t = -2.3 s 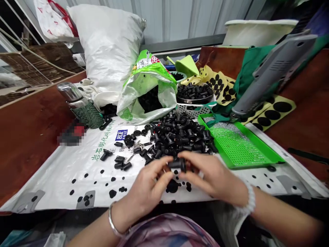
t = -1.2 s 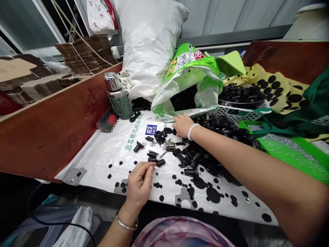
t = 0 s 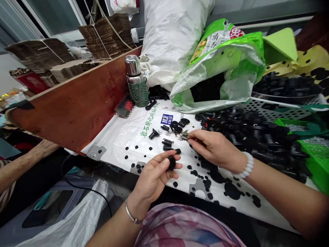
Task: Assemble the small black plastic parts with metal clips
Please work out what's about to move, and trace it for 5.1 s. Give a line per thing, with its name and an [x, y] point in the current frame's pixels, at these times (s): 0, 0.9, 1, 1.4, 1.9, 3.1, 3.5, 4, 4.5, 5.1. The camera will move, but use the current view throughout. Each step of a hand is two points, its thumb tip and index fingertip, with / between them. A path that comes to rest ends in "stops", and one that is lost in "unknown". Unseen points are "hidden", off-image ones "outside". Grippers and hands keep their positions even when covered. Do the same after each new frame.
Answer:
round black plastic cap: [171, 163] [193, 176] [196, 177] [204, 181] [207, 176] [210, 185] [221, 190] [211, 185] [219, 191] [214, 192]
thin metal clip pin: [185, 138] hidden hidden hidden [211, 177] [215, 185] [223, 190] [214, 185] [222, 193] [217, 192]
left hand: [170, 160]/[175, 152] [196, 180]/[199, 156] [198, 183]/[203, 159] [217, 194]/[209, 161] [210, 180]/[208, 169] [204, 184]/[212, 186] [213, 190]/[219, 202] [208, 183]/[211, 194] [211, 185]/[216, 194] [212, 189]/[216, 199]
right hand: [191, 140]/[190, 143] [209, 181]/[205, 188] [212, 185]/[206, 189] [214, 183]/[205, 183] [215, 179]/[208, 178] [217, 193]/[205, 176] [224, 202]/[216, 181] [214, 198]/[209, 175] [235, 217]/[226, 179] [228, 207]/[220, 186]

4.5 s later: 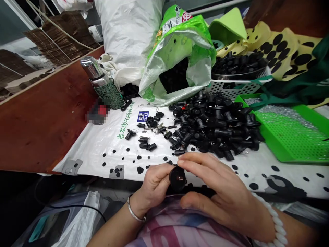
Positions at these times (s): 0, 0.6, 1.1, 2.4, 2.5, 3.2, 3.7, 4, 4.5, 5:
black plastic cylindrical housing: hidden hidden hidden [172, 164] [174, 165] [178, 168] [180, 168] [180, 177] [179, 170] [177, 190]
round black plastic cap: [177, 178] [177, 179] [182, 179] [187, 170] [188, 168] [186, 168] [188, 168] [189, 179] [185, 171] [186, 193]
thin metal clip pin: [180, 178] [180, 178] [188, 177] [193, 169] [194, 168] [190, 167] [190, 169] stops
left hand: [175, 173]/[182, 180] [176, 176]/[183, 184] [175, 178]/[183, 171] [172, 166]/[176, 157] [173, 167]/[175, 159] [179, 170]/[178, 166] [180, 173]/[185, 164] [179, 179]/[186, 174] [176, 175]/[179, 164] [176, 191]/[183, 190]
right hand: [181, 199]/[177, 166] [187, 190]/[179, 173] [193, 182]/[186, 177] [196, 173]/[191, 169] [197, 171]/[192, 167] [193, 171]/[188, 168] [195, 180]/[187, 159] [196, 183]/[185, 170] [188, 182]/[182, 159] [194, 195]/[177, 180]

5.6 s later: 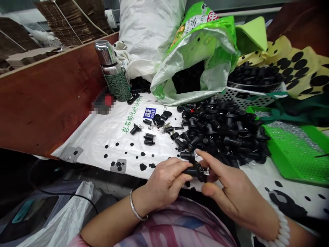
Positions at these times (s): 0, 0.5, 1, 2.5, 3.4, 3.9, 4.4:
black plastic cylindrical housing: [191, 171] [191, 171] [192, 169] [136, 153] hidden hidden hidden
round black plastic cap: [200, 172] [197, 174] [196, 170] [163, 124] stops
thin metal clip pin: [206, 172] hidden hidden [170, 127] hidden hidden hidden
left hand: [189, 177]/[196, 170] [189, 176]/[196, 169] [190, 175]/[194, 163] [146, 147]/[148, 139] [162, 141]/[161, 134] [151, 134]/[151, 131] [159, 129]/[159, 126]
right hand: [201, 184]/[194, 162] [202, 185]/[194, 161] [196, 165]/[201, 182] [174, 130]/[172, 132] [194, 172]/[185, 173] [171, 144]/[169, 145] [177, 142]/[176, 145]

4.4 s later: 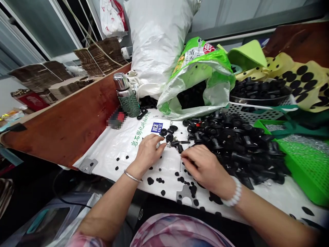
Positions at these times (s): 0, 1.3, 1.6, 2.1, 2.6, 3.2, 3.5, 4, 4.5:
black plastic cylindrical housing: hidden hidden hidden hidden hidden [163, 167] [154, 167] [161, 150] [167, 136]
thin metal clip pin: hidden [197, 173] [200, 179] [207, 172] [202, 177] [193, 178] [179, 151] [182, 131] [187, 138]
slim black plastic sleeve: hidden [155, 137] [156, 134] [182, 158] [190, 172] hidden hidden hidden hidden
left hand: [166, 143]/[166, 140] [154, 140]/[154, 136] [156, 136]/[156, 136] [187, 161]/[186, 155] [192, 174]/[195, 167] [170, 169]/[171, 167] [164, 164]/[165, 160] [172, 139]/[169, 138] [174, 138]/[172, 136]
right hand: [183, 157]/[182, 160] [204, 179]/[200, 175] [208, 182]/[203, 178] [216, 179]/[214, 176] [214, 187]/[210, 182] [201, 181]/[198, 178] [183, 152]/[181, 152] [188, 130]/[187, 130] [193, 138]/[192, 137]

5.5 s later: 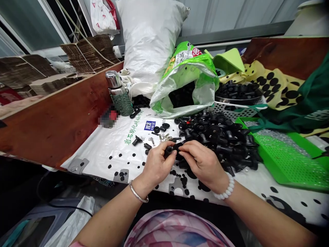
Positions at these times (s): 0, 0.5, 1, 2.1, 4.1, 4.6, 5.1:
black plastic cylindrical housing: [169, 149] [171, 155] [166, 159] [173, 165] hidden hidden [124, 157]
round black plastic cap: [177, 147] [177, 148] [185, 150] [178, 165] hidden hidden [129, 155]
left hand: [175, 151]/[176, 144] [175, 155]/[176, 147] [171, 160]/[172, 154] [173, 166]/[177, 158] unknown
right hand: [183, 151]/[179, 151] [181, 150]/[179, 153] [189, 150]/[189, 151] [186, 167]/[181, 165] unknown

